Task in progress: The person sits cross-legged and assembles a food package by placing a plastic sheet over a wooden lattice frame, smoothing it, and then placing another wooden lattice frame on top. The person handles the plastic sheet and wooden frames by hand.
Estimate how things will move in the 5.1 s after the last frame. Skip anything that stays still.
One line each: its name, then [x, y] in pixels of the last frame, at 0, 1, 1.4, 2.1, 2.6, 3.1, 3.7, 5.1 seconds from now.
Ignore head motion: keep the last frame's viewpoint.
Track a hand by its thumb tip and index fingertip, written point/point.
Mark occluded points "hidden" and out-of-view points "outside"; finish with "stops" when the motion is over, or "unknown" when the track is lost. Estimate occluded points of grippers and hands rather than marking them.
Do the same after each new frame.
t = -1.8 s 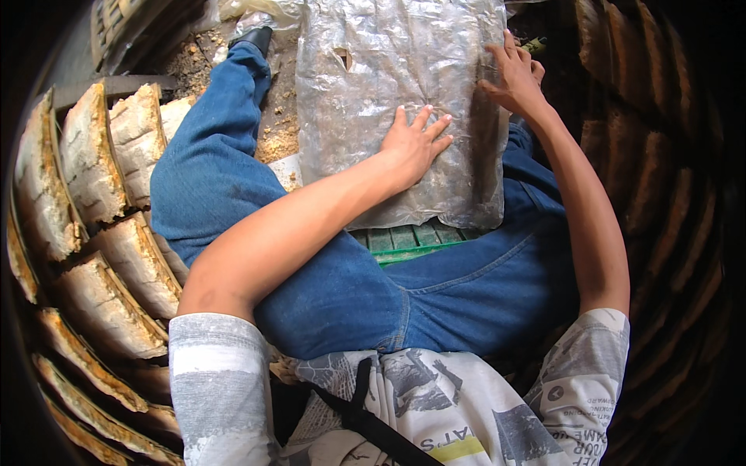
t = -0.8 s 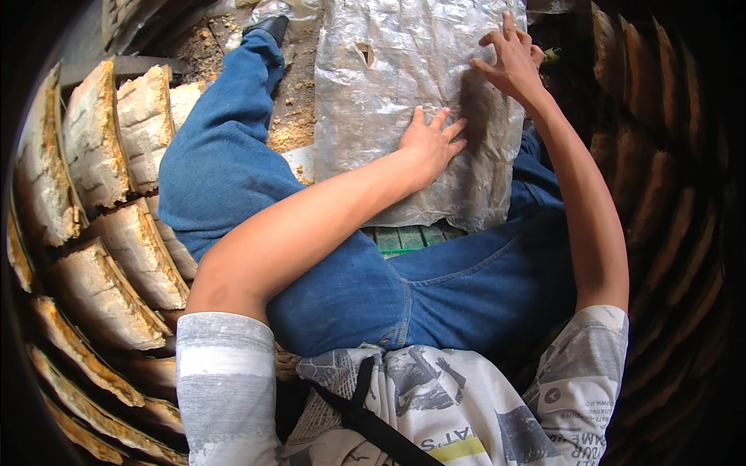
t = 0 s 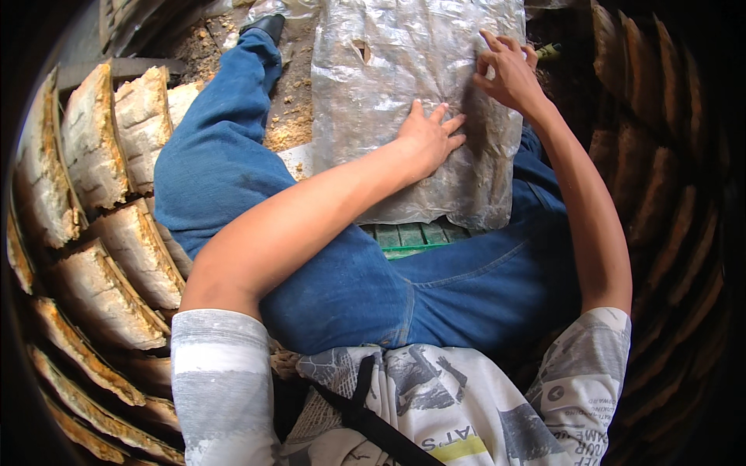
left hand: [438, 148]/[463, 134] [436, 132]/[463, 119] stops
right hand: [483, 78]/[488, 73] [498, 107]/[503, 81] [499, 97]/[506, 94] [488, 97]/[492, 68] [497, 90]/[489, 70] [498, 93]/[493, 75] [498, 90]/[485, 62] [493, 103]/[497, 62]

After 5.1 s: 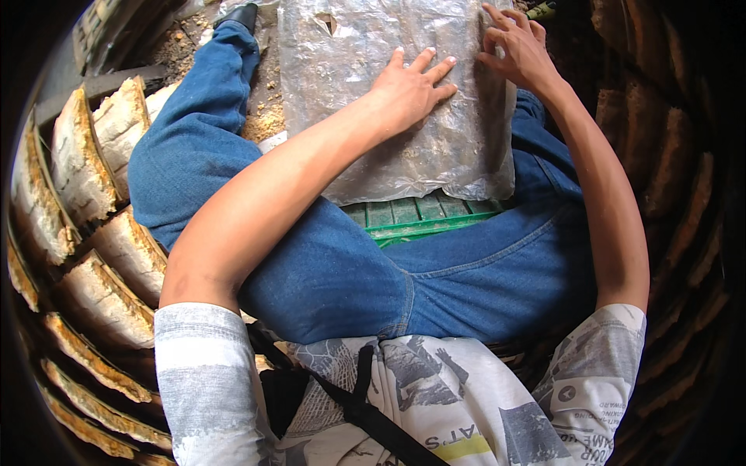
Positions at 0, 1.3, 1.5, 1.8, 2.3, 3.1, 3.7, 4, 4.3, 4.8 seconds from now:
right hand: [486, 63]/[483, 19] [487, 58]/[493, 18] [485, 63]/[488, 24] [489, 58]/[493, 35] [489, 48]/[498, 26] [484, 52]/[493, 36] [486, 47]/[494, 18] [483, 40]/[491, 27] [482, 36]/[490, 19] [471, 27]/outside

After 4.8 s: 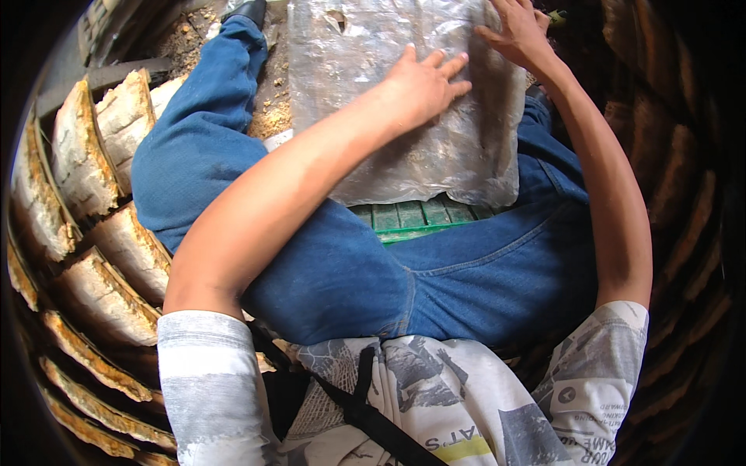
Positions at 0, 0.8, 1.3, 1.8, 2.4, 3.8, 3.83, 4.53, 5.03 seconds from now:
left hand: [434, 97]/[466, 79] [419, 79]/[445, 57] [418, 75]/[444, 52] [421, 79]/[446, 55] [428, 81]/[443, 56] [427, 84]/[442, 62] [427, 84]/[442, 61] [427, 79]/[450, 54] [398, 60]/[434, 44]
right hand: [481, 32]/outside [481, 94]/[471, 74] [483, 83]/[481, 60] [450, 174]/[420, 148] [439, 180]/[410, 155] [442, 197]/[410, 143] [446, 198]/[414, 145] [447, 221]/[445, 197] [613, 308]/[612, 298]

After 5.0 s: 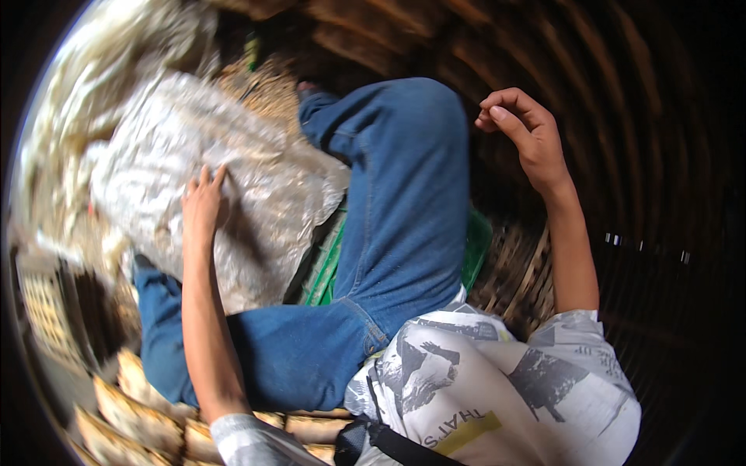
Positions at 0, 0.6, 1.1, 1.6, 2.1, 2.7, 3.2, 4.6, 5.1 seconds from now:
wooden lattice frame: [516, 275] [516, 275] [530, 284] [560, 268] [646, 300] [646, 268] [579, 2] [106, 138] [140, 120]
left hand: [218, 199]/[219, 166] [214, 169]/[217, 156] [197, 174]/[200, 160] [169, 157]/[167, 143] [156, 147]/[153, 133] [154, 148]/[148, 133] [101, 184]/[67, 170] [46, 271]/[56, 263] [54, 226]/[67, 222]
right hand: [490, 112]/[480, 108] [594, 243]/[600, 245] [533, 258]/[556, 266] [608, 246]/[612, 254] unknown

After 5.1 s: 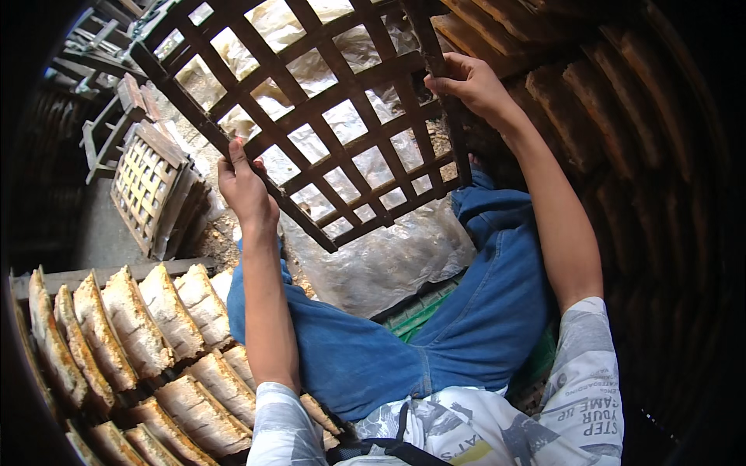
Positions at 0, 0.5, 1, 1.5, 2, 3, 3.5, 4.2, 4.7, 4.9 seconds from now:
wooden lattice frame: [326, 111] [349, 120] [343, 119] [337, 124] [338, 131] [346, 139] [350, 140] [337, 142] [364, 150] [364, 134]
left hand: [230, 142]/[243, 148] [262, 135]/[270, 144] [262, 138]/[269, 144] [255, 143]/[263, 143] [242, 145]/[252, 148] [248, 144]/[258, 146] [247, 146]/[257, 145] [237, 153]/[248, 155] [263, 149]/[272, 152] [264, 140]/[273, 143]
right hand: [428, 85]/[427, 75] [451, 62]/[453, 86] [446, 84]/[446, 84] [448, 89]/[441, 73] [452, 112]/[439, 85] [446, 89]/[459, 101] [447, 89]/[449, 97] [437, 84]/[434, 78] [450, 60]/[455, 76] [460, 52]/[458, 60]

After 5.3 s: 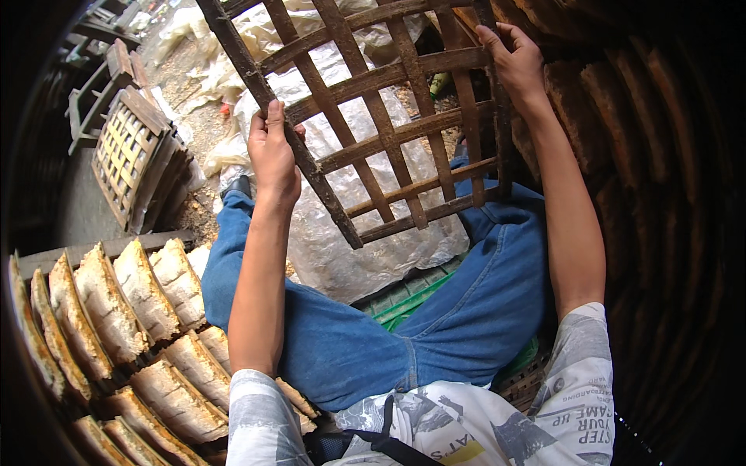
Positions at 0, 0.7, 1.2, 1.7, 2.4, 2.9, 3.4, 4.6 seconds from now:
wooden lattice frame: [379, 105] [342, 94] [296, 71] [298, 67] [300, 73] [298, 74] [296, 78] [295, 80]
left hand: [271, 101]/[283, 105] [227, 99]/[232, 88] [175, 119]/[191, 111] [171, 122]/[188, 106] stops
right hand: [482, 26]/[488, 29] [493, 9]/outside [454, 7]/[451, 2] [444, 94]/[441, 82] [427, 77]/[431, 72] [419, 69]/[429, 60] [424, 63]/[435, 49] [444, 51]/[441, 42]

